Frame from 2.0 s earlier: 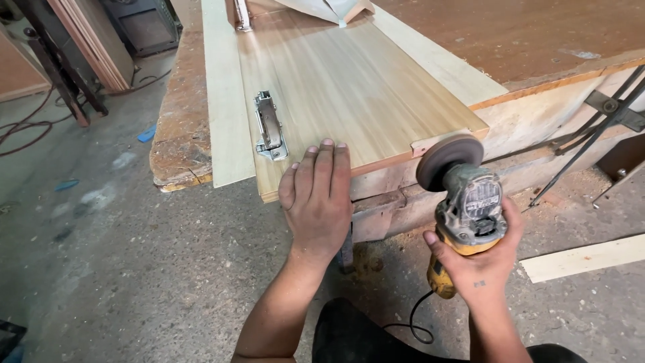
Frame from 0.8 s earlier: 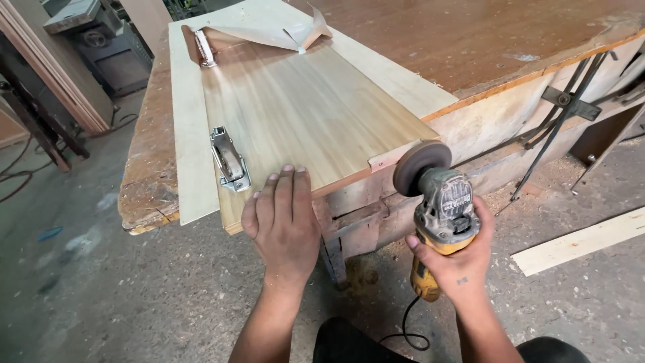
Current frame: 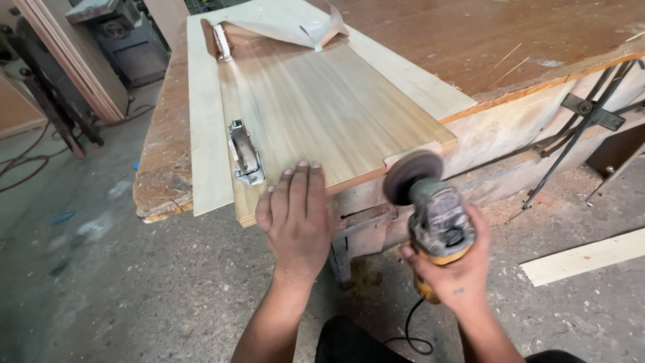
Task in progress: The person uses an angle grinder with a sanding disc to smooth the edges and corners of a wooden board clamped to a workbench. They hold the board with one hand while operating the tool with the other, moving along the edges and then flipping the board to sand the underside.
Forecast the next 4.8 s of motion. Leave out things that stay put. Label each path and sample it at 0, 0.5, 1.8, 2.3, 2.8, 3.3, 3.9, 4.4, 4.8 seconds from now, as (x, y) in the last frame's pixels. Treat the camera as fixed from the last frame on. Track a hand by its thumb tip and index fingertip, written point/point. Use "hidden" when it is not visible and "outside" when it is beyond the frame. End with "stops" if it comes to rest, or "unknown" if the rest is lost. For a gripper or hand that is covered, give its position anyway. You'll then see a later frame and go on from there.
yellow angle grinder: (438, 226) (449, 225) (463, 223) (447, 224) (445, 224) (438, 229) (448, 226) stops
right hand: (409, 256)/(466, 206) (418, 254)/(477, 206) (430, 248)/(491, 202) (419, 247)/(479, 203) (415, 244)/(475, 203) (411, 250)/(468, 207) (419, 246)/(478, 208) stops

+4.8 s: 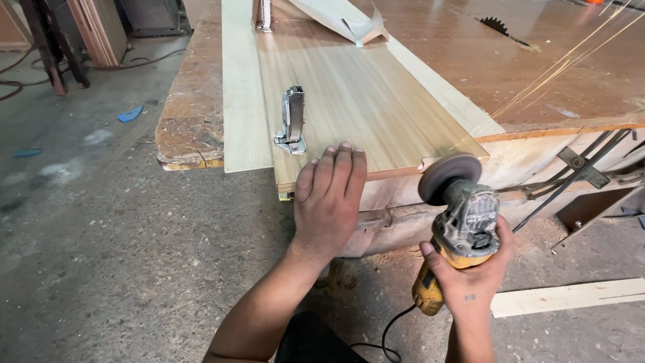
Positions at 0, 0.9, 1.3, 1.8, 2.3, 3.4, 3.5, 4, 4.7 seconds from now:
yellow angle grinder: (462, 233) (444, 240) (450, 238) (473, 235) (472, 234) (440, 237) (441, 235) (458, 233) (457, 233)
right hand: (429, 248)/(495, 220) (414, 261)/(478, 225) (418, 255)/(483, 225) (438, 252)/(501, 224) (436, 249)/(502, 222) (407, 260)/(473, 219) (408, 259)/(474, 218) (425, 250)/(489, 219) (422, 253)/(486, 218)

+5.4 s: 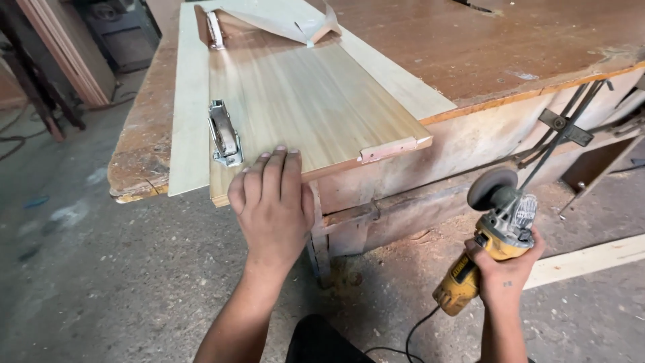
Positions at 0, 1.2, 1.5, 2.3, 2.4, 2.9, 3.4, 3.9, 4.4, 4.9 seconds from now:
yellow angle grinder: (497, 240) (507, 260) (507, 265) (393, 238) (389, 238) (415, 228) (408, 232) (442, 228) (427, 223) (407, 228)
left hand: (305, 176)/(296, 152) (375, 167)/(344, 111) (361, 162)/(331, 119) (258, 173)/(271, 160) (260, 171)/(273, 160) (260, 176)/(274, 161) (264, 176)/(275, 161) (256, 176)/(269, 161) (259, 172)/(268, 162) (255, 178)/(268, 162)
right hand: (472, 245)/(527, 228) (486, 262)/(534, 249) (485, 269)/(532, 254) (366, 269)/(422, 223) (363, 267)/(418, 222) (382, 255)/(443, 215) (370, 249)/(436, 210) (410, 248)/(472, 215) (396, 246)/(454, 209) (377, 254)/(435, 208)

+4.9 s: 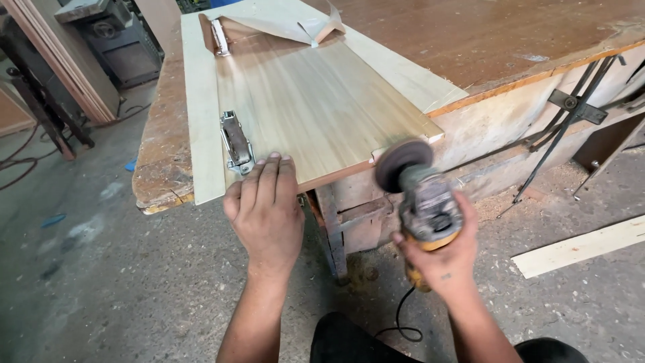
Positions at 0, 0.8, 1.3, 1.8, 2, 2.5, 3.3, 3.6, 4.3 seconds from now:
yellow angle grinder: (427, 216) (626, 219) outside outside outside (453, 276) (344, 216) (342, 215) (349, 192)
left hand: (275, 176)/(287, 160) (408, 157)/(390, 131) (364, 170)/(380, 128) (371, 165)/(354, 133) (373, 111)/(345, 104) (384, 117)/(393, 96) (380, 106)/(396, 85) stops
right hand: (399, 244)/(455, 195) (611, 220)/(639, 197) outside outside outside (437, 266)/(489, 266) (338, 198)/(353, 219) (334, 198)/(352, 223) (345, 175)/(350, 187)

